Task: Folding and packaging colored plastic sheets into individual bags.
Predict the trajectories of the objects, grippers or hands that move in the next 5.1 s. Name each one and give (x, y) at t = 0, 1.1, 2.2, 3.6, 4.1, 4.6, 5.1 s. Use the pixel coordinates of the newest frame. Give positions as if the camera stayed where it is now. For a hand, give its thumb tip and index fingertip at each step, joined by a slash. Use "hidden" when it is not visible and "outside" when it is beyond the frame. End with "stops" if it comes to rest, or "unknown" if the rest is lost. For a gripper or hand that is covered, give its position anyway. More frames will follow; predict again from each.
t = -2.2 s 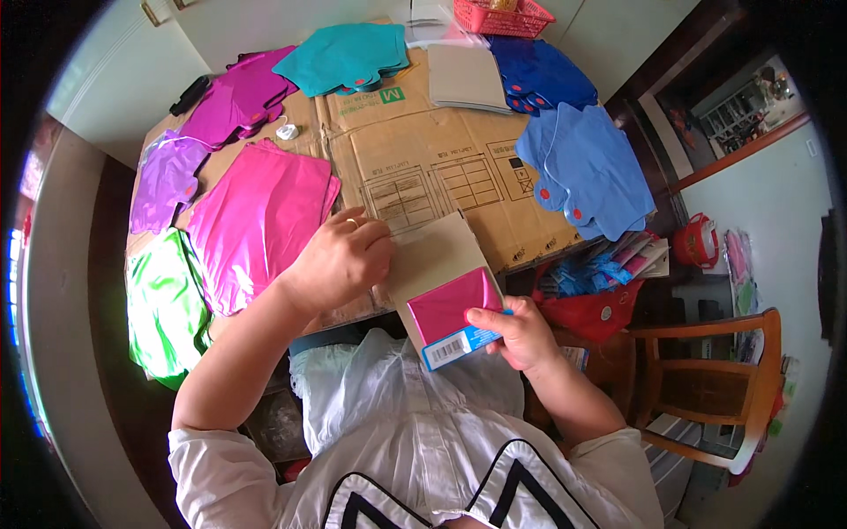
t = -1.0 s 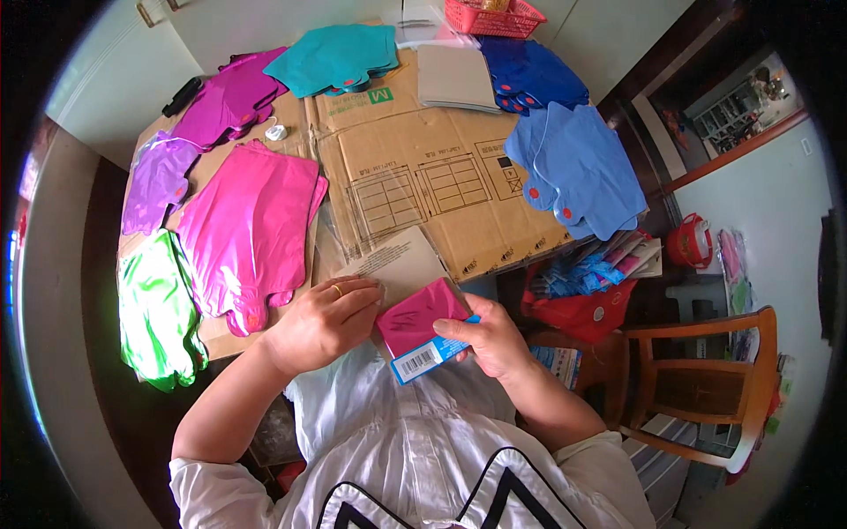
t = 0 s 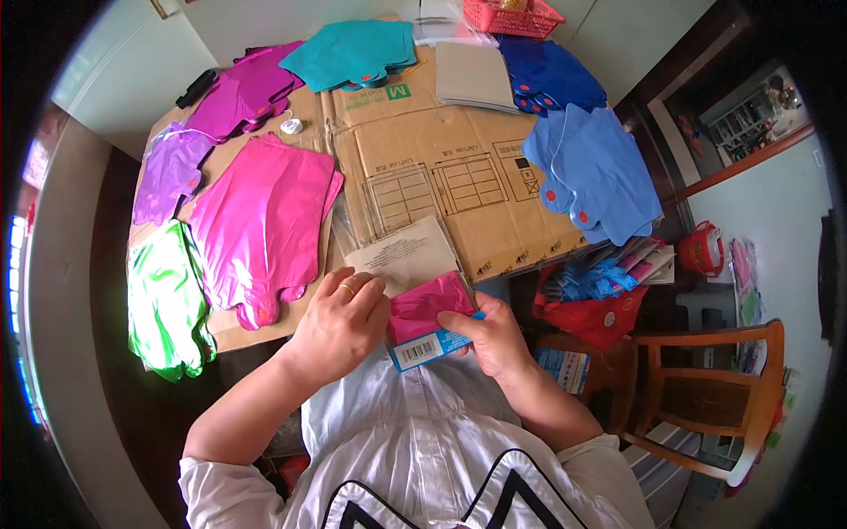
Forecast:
clear bag with card, folded pink sheet and blue label: (416, 291) (419, 286) (406, 272) (399, 266) stops
left hand: (376, 317)/(383, 299) (400, 311)/(420, 309) (396, 320)/(415, 312) (385, 322)/(400, 311) (388, 324)/(400, 310) (381, 317)/(402, 310) (387, 316)/(409, 309)
right hand: (443, 312)/(442, 308) (443, 308)/(446, 303) (442, 321)/(432, 307) (435, 328)/(422, 298) (430, 329)/(415, 295) (433, 325)/(414, 293) (439, 326)/(419, 294)

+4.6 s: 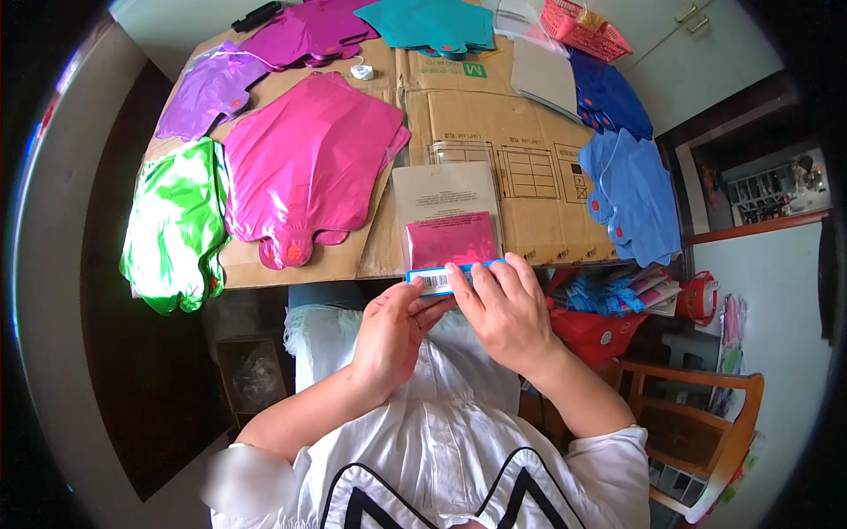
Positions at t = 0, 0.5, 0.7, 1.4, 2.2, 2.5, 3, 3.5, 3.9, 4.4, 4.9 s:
clear bag with card, folded pink sheet and blue label: (449, 227) (451, 228) (453, 228) (441, 226) (447, 228) (452, 234) (463, 225) stops
left hand: (417, 283)/(440, 280) (424, 283)/(446, 280) (420, 274)/(442, 277) (435, 289)/(443, 281) (432, 292)/(439, 286) (440, 301)/(434, 309) (461, 284)/(477, 262) (474, 286)/(492, 267) (448, 290)/(479, 262) (435, 278)/(447, 252) (425, 271)/(426, 260)
right hand: (470, 301)/(460, 264) (476, 303)/(465, 266) (471, 299)/(463, 261) (483, 288)/(485, 266) (492, 282)/(492, 268) (494, 288)/(483, 292) (494, 281)/(482, 286) (489, 284)/(477, 295) (502, 277)/(483, 290) (480, 281)/(478, 277) (481, 277)/(479, 277)

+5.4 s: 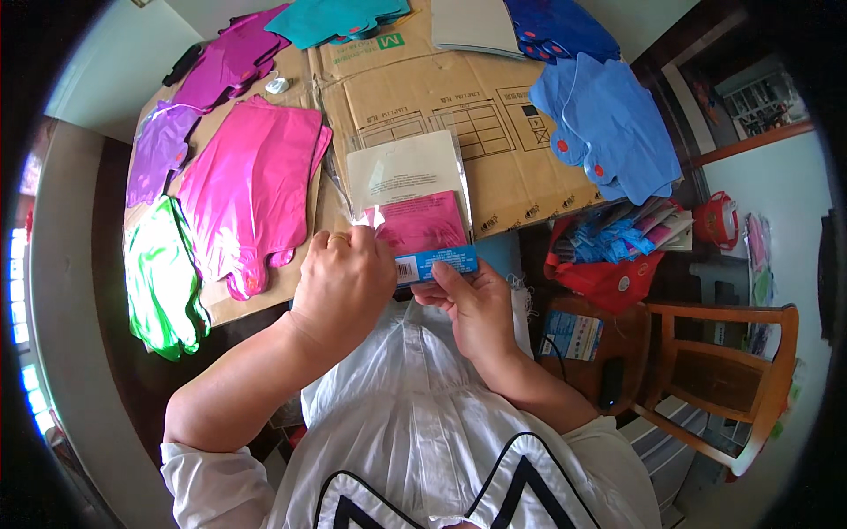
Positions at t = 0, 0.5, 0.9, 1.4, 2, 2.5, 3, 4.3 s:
clear bag with card, folded pink sheet and blue label: (412, 209) (422, 211) (426, 207) (410, 217) (417, 214) (410, 189) (417, 183) (402, 165)
left hand: (370, 269)/(365, 261) (379, 269)/(379, 258) (382, 296)/(376, 293) (408, 295)/(417, 283) (449, 226)/(409, 149) (439, 256)/(444, 201) (441, 256)/(453, 209) (435, 247)/(444, 178)
right hand: (440, 263)/(433, 261) (442, 265)/(442, 258) (452, 259)/(451, 255) (455, 275)/(451, 267) (460, 276)/(453, 271) (456, 256)/(449, 259) (457, 251)/(456, 269) outside

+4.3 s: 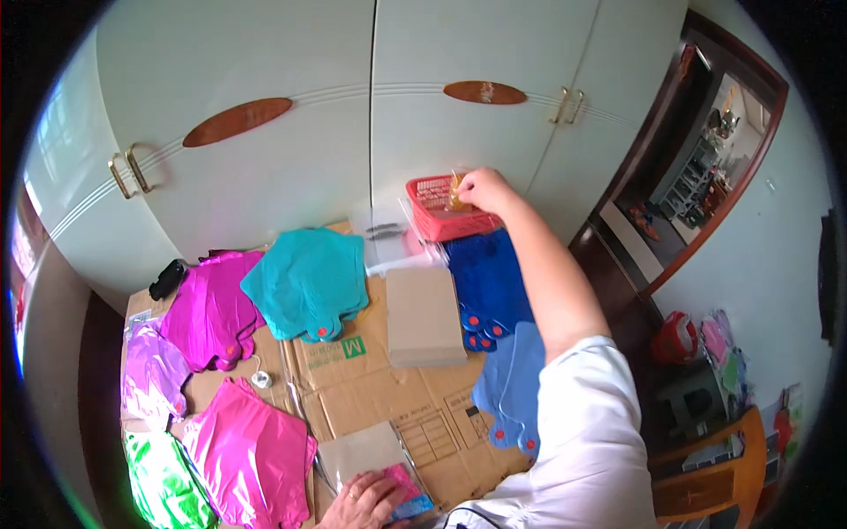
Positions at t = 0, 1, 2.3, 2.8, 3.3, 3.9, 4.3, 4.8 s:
clear bag with card, folded pink sheet and blue label: (375, 472) (372, 473) (380, 478) (379, 480) (385, 479) (380, 482) (389, 479) (395, 480)
left hand: (405, 522)/(407, 489) (390, 513)/(397, 494) (396, 507)/(397, 504) (399, 508)/(399, 505) (403, 514)/(404, 509) (401, 517)/(407, 506) (398, 518)/(414, 508) (399, 522)/(417, 512)
right hand: (460, 198)/(461, 194) (452, 222)/(447, 215) (463, 526)/(456, 521) outside/(423, 510) (440, 495)/(438, 474) (452, 484)/(452, 476) (460, 505)/(460, 500) (467, 506)/(466, 501)

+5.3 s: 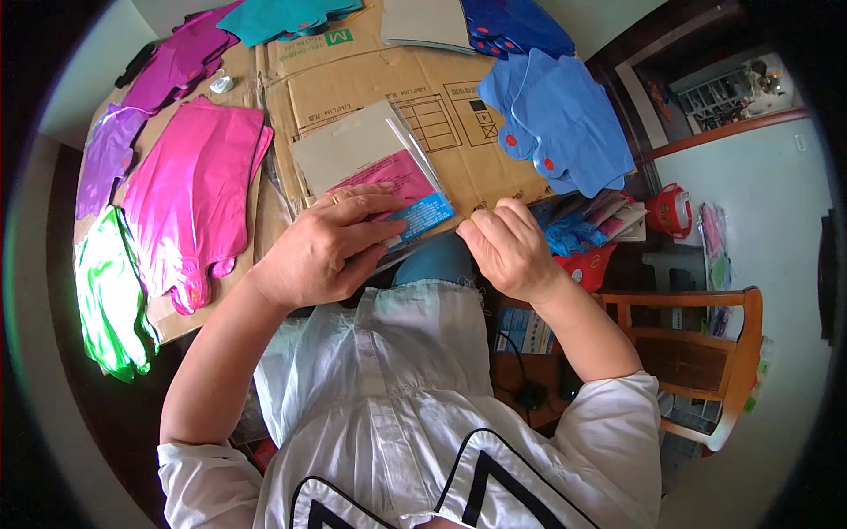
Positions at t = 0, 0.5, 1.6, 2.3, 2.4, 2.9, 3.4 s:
right hand: (469, 230)/(472, 225) (466, 313)/(471, 308) (465, 248)/(474, 232) (471, 278)/(475, 272) (467, 241)/(474, 232) (460, 239)/(465, 235) (456, 233)/(461, 221)

